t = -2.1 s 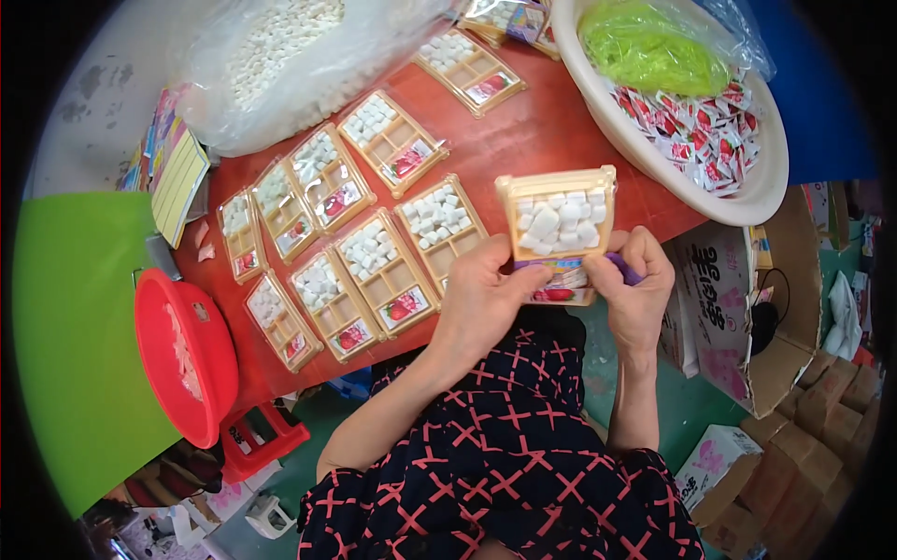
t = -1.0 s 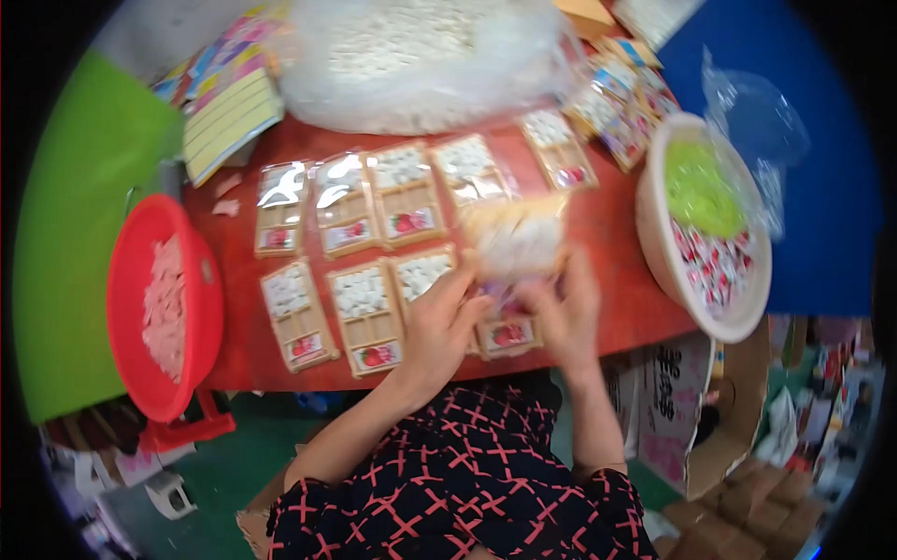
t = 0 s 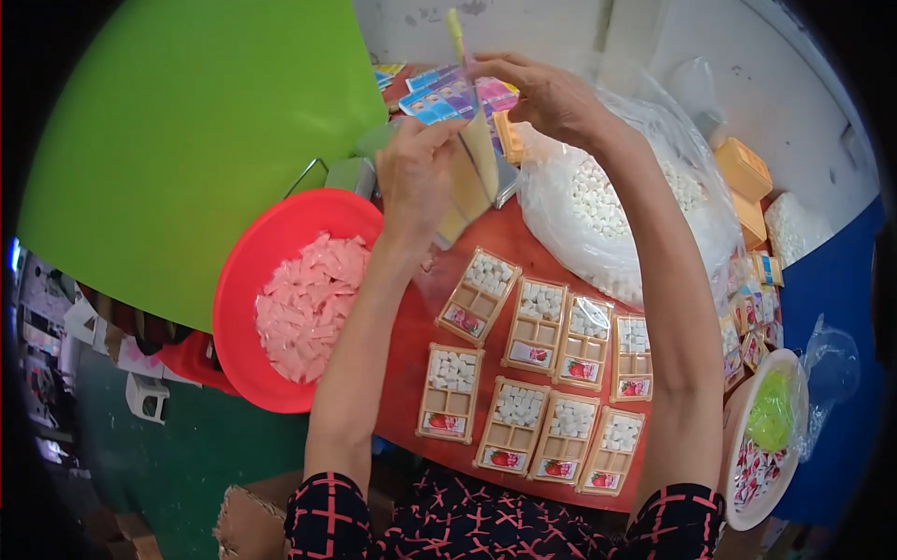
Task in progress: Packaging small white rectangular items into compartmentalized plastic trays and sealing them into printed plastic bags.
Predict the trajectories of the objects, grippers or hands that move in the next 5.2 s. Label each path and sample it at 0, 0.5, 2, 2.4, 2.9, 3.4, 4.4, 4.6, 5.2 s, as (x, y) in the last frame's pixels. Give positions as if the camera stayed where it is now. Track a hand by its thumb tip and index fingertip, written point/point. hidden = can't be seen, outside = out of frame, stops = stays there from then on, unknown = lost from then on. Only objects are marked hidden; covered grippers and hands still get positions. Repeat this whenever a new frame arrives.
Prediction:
yellow sticker backing sheet: (474, 157) (493, 182) (524, 305) (508, 317) (509, 346) (500, 349) (500, 360) (502, 354) (514, 304)
pink printed label strip: (490, 148) (546, 177) (602, 255) (585, 269) (584, 293) (601, 294) (597, 274) (596, 279) (588, 284)
left hand: (449, 146)/(461, 127) (465, 113)/(468, 90) (595, 243)/(591, 247) (586, 252)/(584, 254) (589, 266)/(581, 264) (586, 255)/(599, 254) (605, 298)/(600, 293) (592, 272)/(599, 270) (577, 315)/(590, 298)
right hand: (518, 94)/(486, 72) (525, 120)/(536, 114) (633, 229)/(670, 213) (618, 241)/(647, 219) (613, 248)/(618, 223) (629, 260)/(628, 260) (622, 286)/(628, 272) (630, 279)/(616, 254) (596, 310)/(613, 291)

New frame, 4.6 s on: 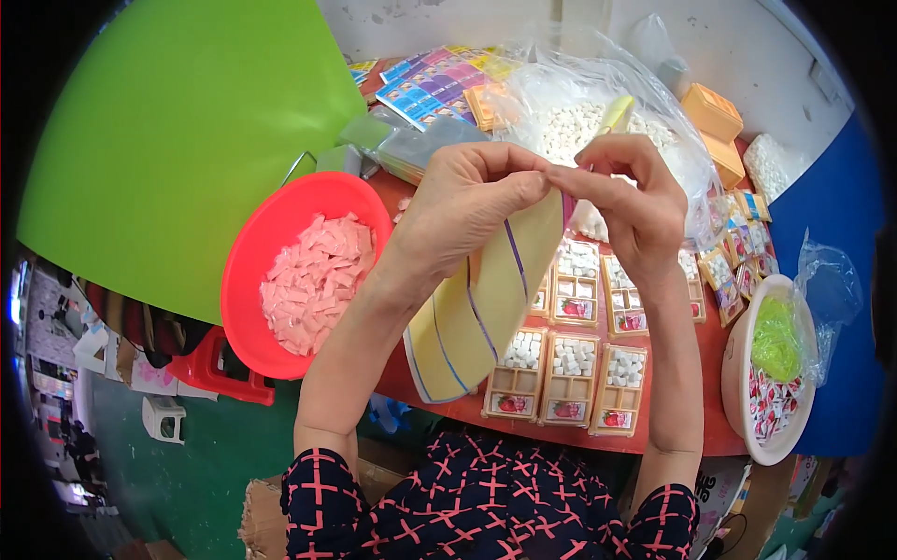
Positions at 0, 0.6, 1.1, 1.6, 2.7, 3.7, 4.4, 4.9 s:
yellow sticker backing sheet: (491, 280) (494, 232) (488, 302) (485, 284) (485, 291) (656, 286) (737, 390) (690, 405)
pink printed label strip: (569, 207) (562, 214) (567, 227) (576, 204) (559, 219) hidden (784, 331) (737, 369)
left hand: (546, 175)/(556, 178) (541, 214)/(549, 197) (537, 197)/(539, 192) (549, 171)/(553, 179) (536, 206)/(544, 206) (672, 209)/(666, 202) (795, 303)/(793, 289) (760, 298)/(751, 297)
right hand: (587, 184)/(564, 157) (562, 215)/(572, 192) (564, 212)/(574, 200) (583, 181)/(564, 161) (581, 196)/(567, 153) (714, 231)/(719, 225) (793, 293)/(805, 292) (764, 312)/(771, 308)

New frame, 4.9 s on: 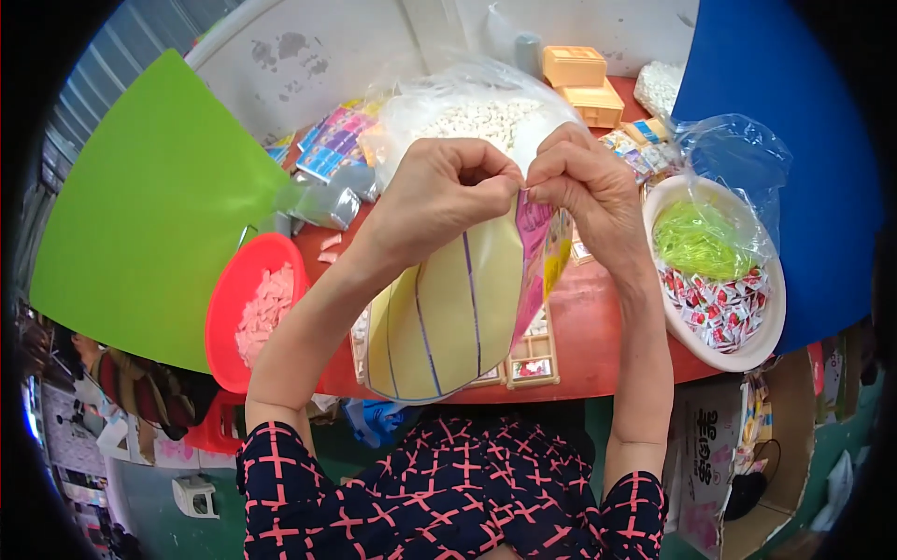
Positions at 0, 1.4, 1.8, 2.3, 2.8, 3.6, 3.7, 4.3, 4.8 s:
yellow sticker backing sheet: (462, 301) (394, 287) (398, 293) (307, 181) (333, 185) (344, 184) stops
pink printed label strip: (533, 259) (429, 234) (442, 213) (591, 185) (610, 350) (629, 387) (629, 388) (591, 380) (577, 369)
tan candy tray with strawberry sachet: (531, 349) (531, 349) (531, 349) (531, 349) (531, 349) (534, 341) (551, 344) (568, 341) (568, 341)
left hand: (510, 185)/(512, 191) (395, 183)/(408, 194) (397, 199)/(397, 185) (246, 164)/(241, 170) (303, 153)/(274, 153) (515, 371)/(527, 344) (534, 374)/(547, 346) (524, 370)/(538, 342) (551, 370)/(540, 343)
right hand: (530, 195)/(537, 188) (417, 190)/(408, 170) (431, 164)/(426, 159) (658, 157)/(637, 147) (682, 306)/(672, 335) (715, 361)/(694, 374) (717, 364)/(697, 375) (670, 338)/(655, 358) (614, 362)/(630, 361)

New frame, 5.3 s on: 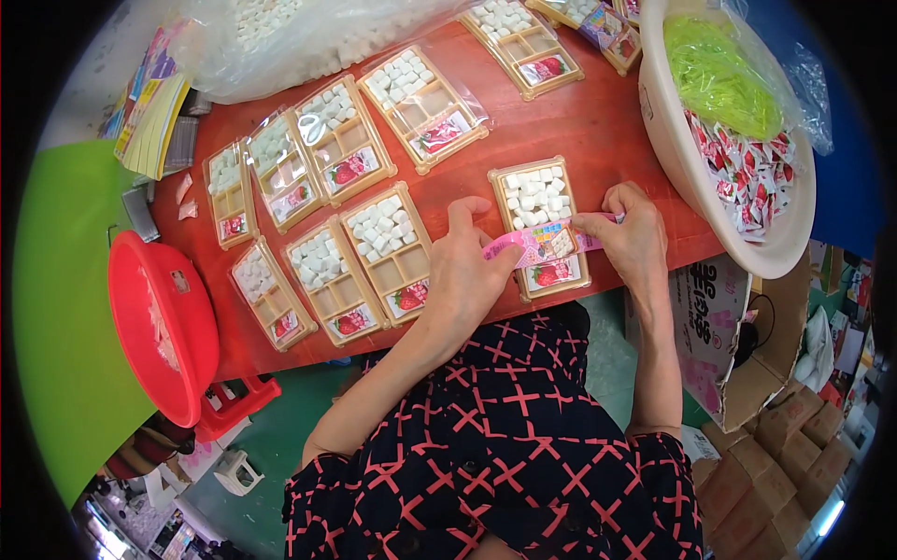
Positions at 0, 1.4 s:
pink printed label strip: (547, 242) (566, 300)
tan candy tray with strawberry sachet: (541, 228) (569, 287)
left hand: (510, 248)/(481, 210) (533, 285)/(517, 242)
right hand: (585, 221)/(624, 224) (596, 299)/(621, 323)

